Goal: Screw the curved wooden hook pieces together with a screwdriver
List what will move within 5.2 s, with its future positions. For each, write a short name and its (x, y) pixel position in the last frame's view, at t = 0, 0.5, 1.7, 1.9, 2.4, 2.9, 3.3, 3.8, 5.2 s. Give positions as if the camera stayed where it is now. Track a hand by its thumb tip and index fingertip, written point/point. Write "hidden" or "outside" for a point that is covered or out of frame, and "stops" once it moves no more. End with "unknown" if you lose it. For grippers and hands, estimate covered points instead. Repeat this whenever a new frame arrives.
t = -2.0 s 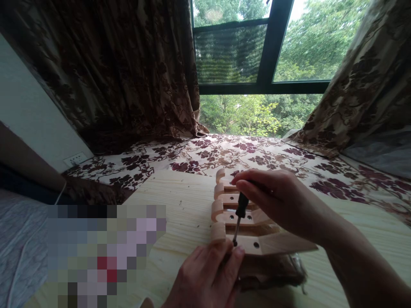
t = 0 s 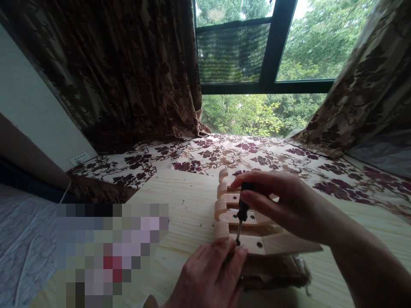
smartphone with lit screen: (124, 256) (124, 256) (124, 256) (124, 256) (124, 256) (124, 256) (124, 256) (124, 256) (143, 266)
left hand: (241, 277)/(246, 249) (241, 280)/(245, 250) (243, 279)/(246, 250) (242, 279)/(245, 250) (242, 280)/(245, 251) (241, 279)/(245, 252) (242, 279)/(245, 251) (209, 285)/(214, 250) (135, 238)/(135, 225)
right hand: (242, 194)/(232, 194) (238, 194)/(235, 196) (239, 186)/(239, 193) (241, 190)/(236, 194) (241, 188)/(240, 194) (244, 204)/(231, 200) (238, 192)/(240, 193) (236, 195)/(238, 198) (248, 197)/(250, 192)

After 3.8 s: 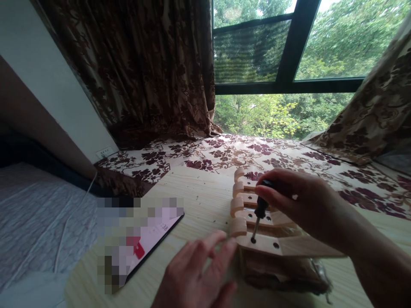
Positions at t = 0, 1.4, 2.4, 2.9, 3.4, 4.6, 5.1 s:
smartphone with lit screen: (146, 240) (164, 249) (162, 247) stops
left hand: (227, 272)/(231, 241) (156, 225)/(155, 213) (139, 251)/(141, 234) (228, 293)/(235, 276) (258, 264)/(258, 249) (245, 256)/(256, 240) unknown
right hand: (256, 191)/(257, 195) (266, 195)/(268, 190) unknown

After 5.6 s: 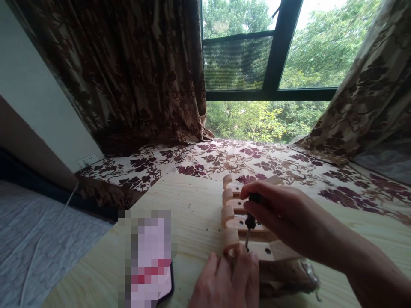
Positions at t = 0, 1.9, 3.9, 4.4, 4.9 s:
right hand: (248, 206)/(242, 205) (242, 203)/(249, 207) (244, 194)/(242, 197) (244, 195)/(245, 200) (249, 199)/(249, 204)

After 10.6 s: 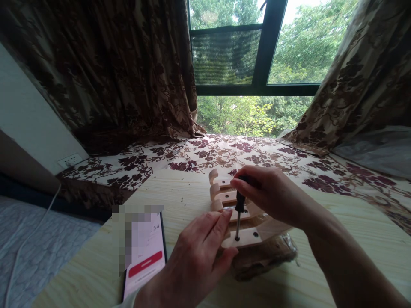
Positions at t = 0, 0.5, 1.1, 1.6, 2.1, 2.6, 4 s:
black-handled screwdriver: (240, 206) (241, 211) (240, 214) (240, 214) (241, 213) (240, 214) (241, 218)
left hand: (230, 243)/(234, 212) (231, 248)/(233, 213) (236, 252)/(234, 215) stops
right hand: (233, 184)/(235, 190) (235, 191)/(237, 198) (235, 198)/(235, 201) (242, 197)/(233, 194) (237, 195)/(236, 196) (236, 199)/(233, 199) (237, 204)/(231, 200)

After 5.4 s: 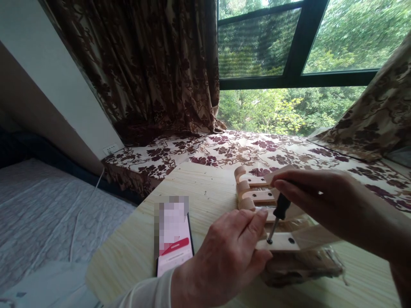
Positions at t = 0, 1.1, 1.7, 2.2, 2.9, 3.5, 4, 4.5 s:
left hand: (270, 249)/(271, 212) (267, 250)/(270, 212) (267, 251)/(270, 213) (264, 245)/(271, 212) (262, 242)/(271, 212) (262, 243)/(268, 209) (262, 243)/(266, 210) (259, 240)/(268, 211)
right hand: (277, 190)/(270, 191) (277, 182)/(272, 187) (274, 181)/(272, 187) (269, 182)/(273, 191) (278, 196)/(279, 204) (291, 204)/(291, 208) (282, 200)/(290, 206) (276, 202)/(289, 207)

